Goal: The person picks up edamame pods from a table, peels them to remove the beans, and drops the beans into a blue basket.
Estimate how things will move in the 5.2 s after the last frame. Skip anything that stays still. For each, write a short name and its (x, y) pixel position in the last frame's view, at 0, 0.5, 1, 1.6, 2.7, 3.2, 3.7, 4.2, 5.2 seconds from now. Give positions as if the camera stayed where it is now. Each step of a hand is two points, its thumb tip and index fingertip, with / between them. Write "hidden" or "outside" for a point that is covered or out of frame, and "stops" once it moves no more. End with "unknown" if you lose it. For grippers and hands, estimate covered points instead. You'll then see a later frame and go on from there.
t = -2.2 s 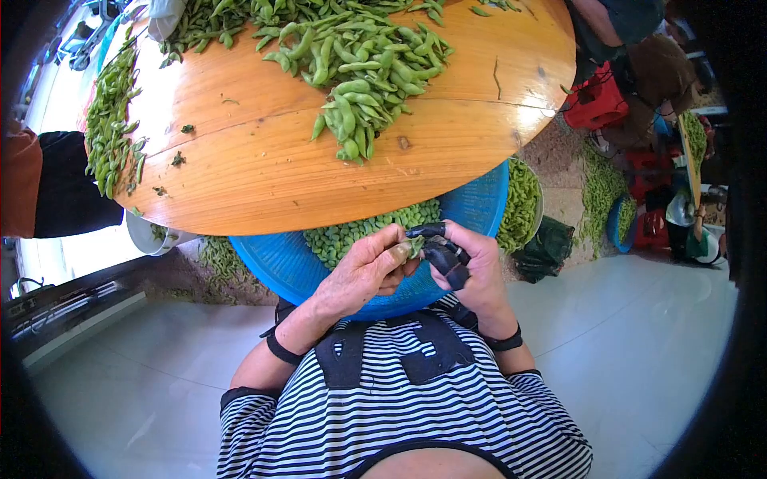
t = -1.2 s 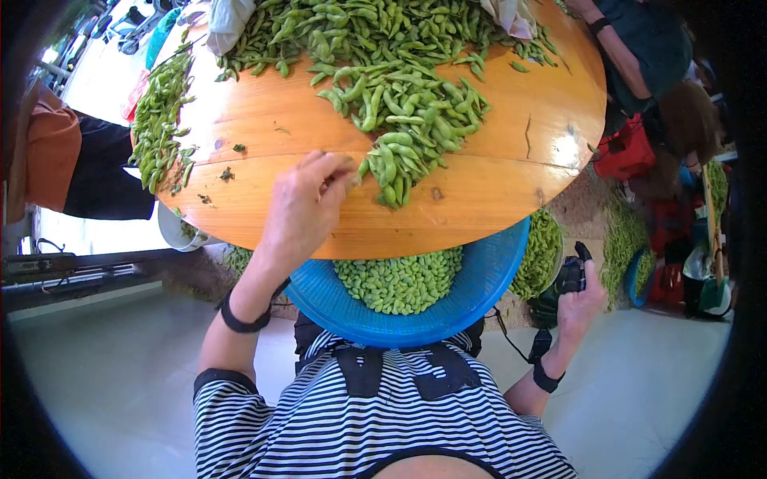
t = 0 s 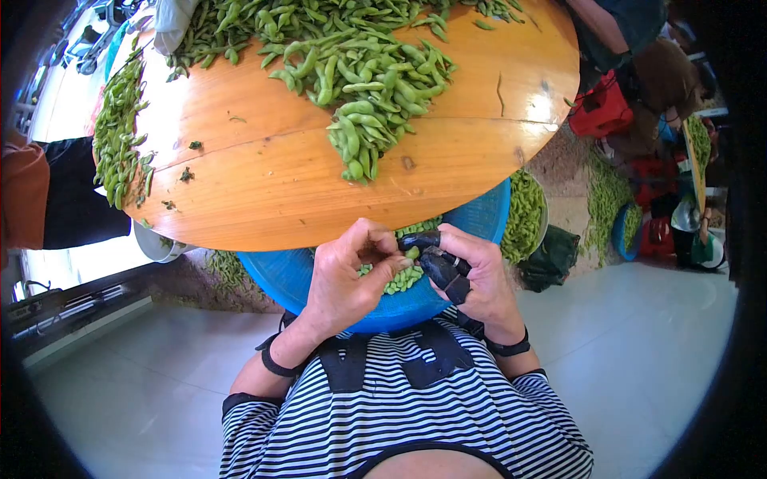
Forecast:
green edamame pod: (410, 254) (420, 267) (417, 266) hidden hidden hidden hidden hidden hidden
green edamame pod: hidden hidden hidden hidden (334, 157) (423, 252) (431, 274) (420, 256) (414, 259)
left hand: (397, 260)/(389, 250) (412, 268)/(395, 256) (419, 272)/(414, 245) (403, 266)/(419, 239) (330, 162)/(325, 145) (413, 262)/(408, 257) (421, 283)/(412, 276) (416, 266)/(406, 269) (409, 270)/(414, 272)
right hand: (424, 268)/(431, 260) (434, 286)/(437, 274) (427, 283)/(431, 266) (427, 284)/(428, 268) (526, 243)/(526, 223) (441, 278)/(436, 259) (452, 291)/(435, 267) (437, 273)/(436, 261) (432, 277)/(436, 255)

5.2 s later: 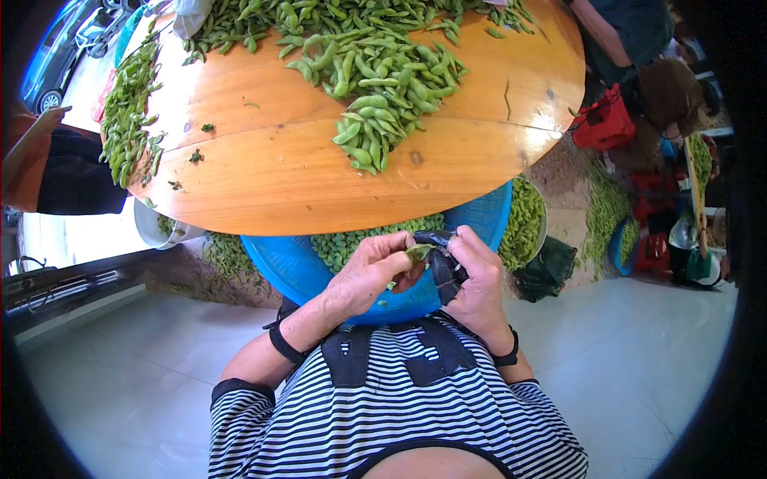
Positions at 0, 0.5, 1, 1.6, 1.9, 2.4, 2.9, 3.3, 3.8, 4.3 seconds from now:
green edamame pod: hidden (344, 137) (400, 235) (420, 235) (423, 250) (419, 254) (417, 257) hidden hidden hidden
green edamame pod: hidden hidden (366, 172) (366, 172) (366, 172) (366, 172) (366, 172) (365, 175) (400, 207) (421, 234)
left hand: (412, 263)/(417, 265) (336, 169)/(353, 149) (402, 235)/(402, 234) (405, 232)/(403, 235) (414, 245)/(416, 248) (427, 267)/(420, 271) (415, 261)/(411, 273) (354, 195)/(367, 173) (385, 214)/(392, 202) (412, 242)/(397, 220)
right hand: (435, 270)/(440, 248) (564, 247)/(568, 214) (450, 254)/(441, 228) (436, 257)/(425, 240) (447, 274)/(434, 253) (433, 275)/(437, 252) (433, 268)/(432, 256) (567, 247)/(569, 218) (465, 252)/(464, 233) (437, 260)/(434, 262)

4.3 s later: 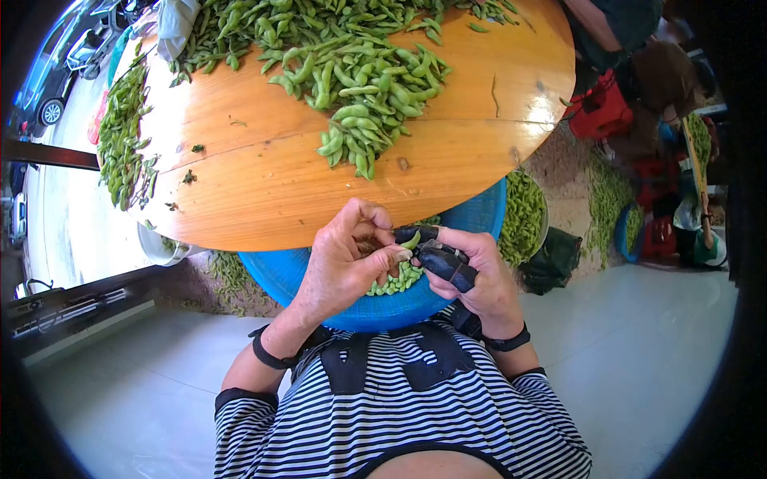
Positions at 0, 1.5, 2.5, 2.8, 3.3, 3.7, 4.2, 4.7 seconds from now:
green edamame pod: (410, 242) (413, 260) (405, 254) (505, 221) hidden hidden hidden hidden
green edamame pod: hidden hidden hidden hidden hidden (326, 148) (419, 238) (429, 255)
left hand: (402, 250)/(386, 229) (395, 266)/(405, 242) (389, 271)/(410, 243) (352, 284)/(374, 256) (327, 212)/(336, 194) (318, 163)/(321, 151) (406, 248)/(410, 243) (419, 256)/(416, 254)
right hand: (428, 267)/(425, 269) (425, 280)/(431, 272) (422, 274)/(422, 263) (526, 241)/(508, 222) (568, 254)/(568, 239) (543, 234)/(541, 217) (434, 258)/(437, 247) (443, 272)/(437, 258)

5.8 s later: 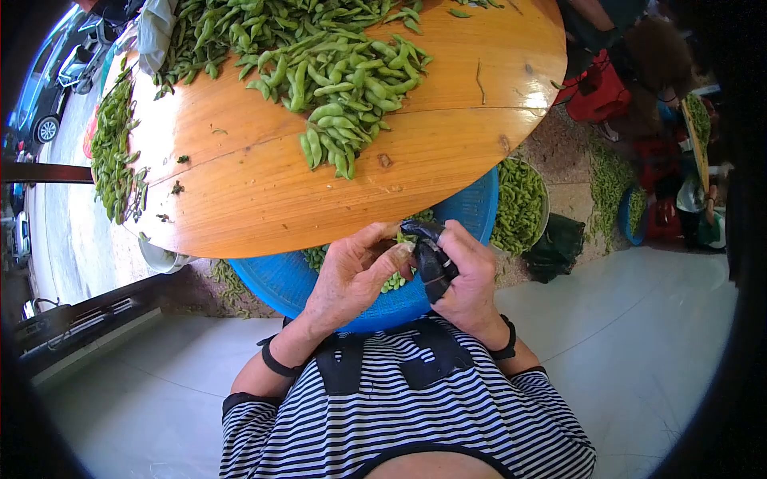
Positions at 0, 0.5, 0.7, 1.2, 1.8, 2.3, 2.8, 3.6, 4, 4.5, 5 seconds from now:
green edamame pod: (405, 239) (407, 245) (401, 243) (387, 251) (397, 247) hidden hidden hidden hidden hidden hidden
green edamame pod: hidden hidden hidden hidden hidden hidden (307, 142) (388, 228) (391, 236) (403, 258) (386, 243)
left hand: (399, 243)/(413, 241) (394, 250)/(410, 238) (396, 252)/(409, 233) (392, 254)/(396, 238) (390, 262)/(408, 237) (369, 267)/(386, 257) (307, 152)/(300, 135) (379, 239)/(378, 231) (386, 245)/(381, 243) (398, 263)/(386, 260) (391, 238)/(384, 230)
right hand: (419, 261)/(420, 240) (421, 261)/(415, 231) (420, 262)/(417, 232) (413, 273)/(413, 246) (426, 258)/(422, 229) (551, 219)/(554, 212) (537, 221)/(538, 203) (406, 252)/(399, 227) (410, 260)/(402, 233) (423, 282)/(409, 254) (403, 268)/(403, 246)

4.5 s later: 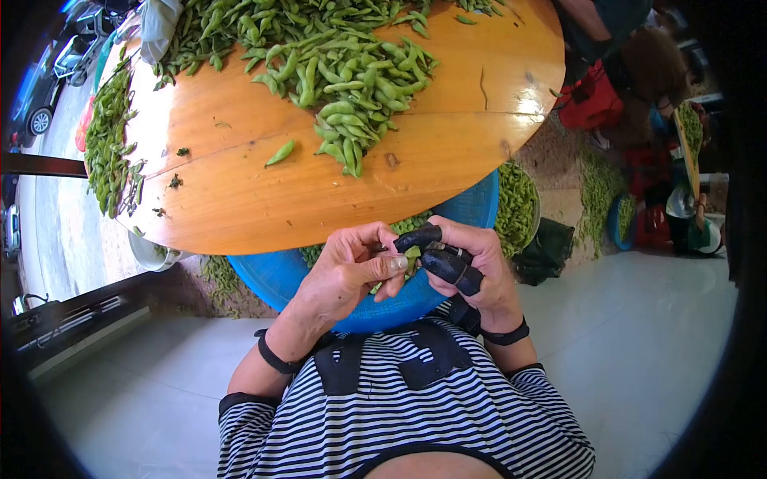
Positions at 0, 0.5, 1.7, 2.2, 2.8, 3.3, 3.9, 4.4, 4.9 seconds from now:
green edamame pod: (411, 255) (394, 240) (394, 243) (435, 241) hidden hidden hidden hidden hidden
green edamame pod: (280, 153) (280, 153) (280, 153) (280, 153) (295, 156) (411, 232) (416, 243) (401, 246) (527, 194)
left hand: (406, 260)/(395, 257) (399, 236)/(392, 228) (390, 251)/(408, 230) (396, 259)/(413, 239) (285, 165)/(283, 157) (400, 244)/(395, 232) (409, 249)/(399, 229) (397, 254)/(400, 236) (335, 232)/(338, 218)
right hand: (431, 279)/(417, 252) (410, 265)/(411, 244) (414, 266)/(416, 231) (447, 271)/(456, 242) (519, 226)/(522, 205) (428, 260)/(417, 245) (428, 259)/(416, 250) (422, 270)/(429, 259) (536, 224)/(541, 209)

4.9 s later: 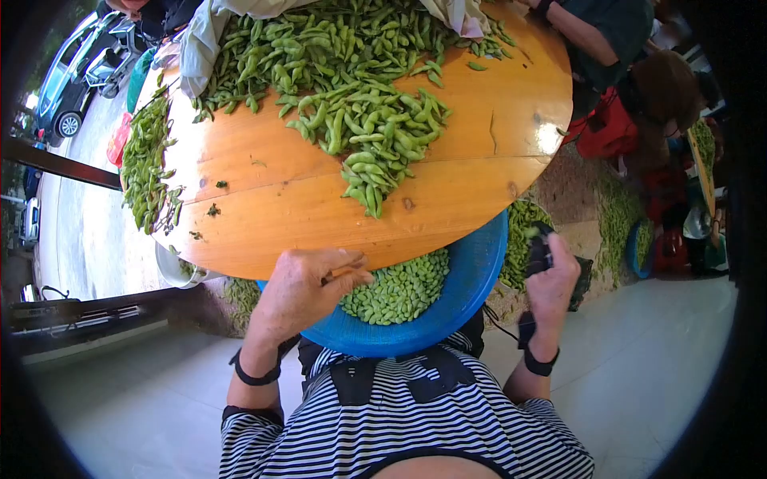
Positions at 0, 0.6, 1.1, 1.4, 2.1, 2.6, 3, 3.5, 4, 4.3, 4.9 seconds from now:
green edamame pod: hidden (352, 188) (407, 251) (406, 260) (412, 279) hidden hidden hidden hidden hidden hidden
green edamame pod: hidden hidden hidden hidden hidden hidden hidden (361, 194) (353, 214) (402, 263) (411, 272)
green edamame pod: hidden hidden hidden hidden hidden hidden hidden (386, 204) (387, 221) stops
left hand: (356, 266)/(359, 254) (337, 197)/(348, 183) (400, 263)/(395, 224) (401, 268)/(391, 219) (409, 289)/(407, 260) (407, 274)/(411, 255) (355, 225)/(356, 205) (358, 210)/(356, 184) (336, 216)/(340, 200) (395, 268)/(402, 266) (399, 273)/(398, 276)
right hand: (539, 260)/(544, 246) (521, 258)/(521, 239) (427, 282)/(423, 278) (419, 277)/(423, 278) (429, 297)/(435, 286) (426, 294)/(435, 285) (535, 260)/(541, 255) (551, 255)/(553, 241) (482, 264)/(473, 242) (419, 284)/(418, 267) (430, 293)/(430, 274)

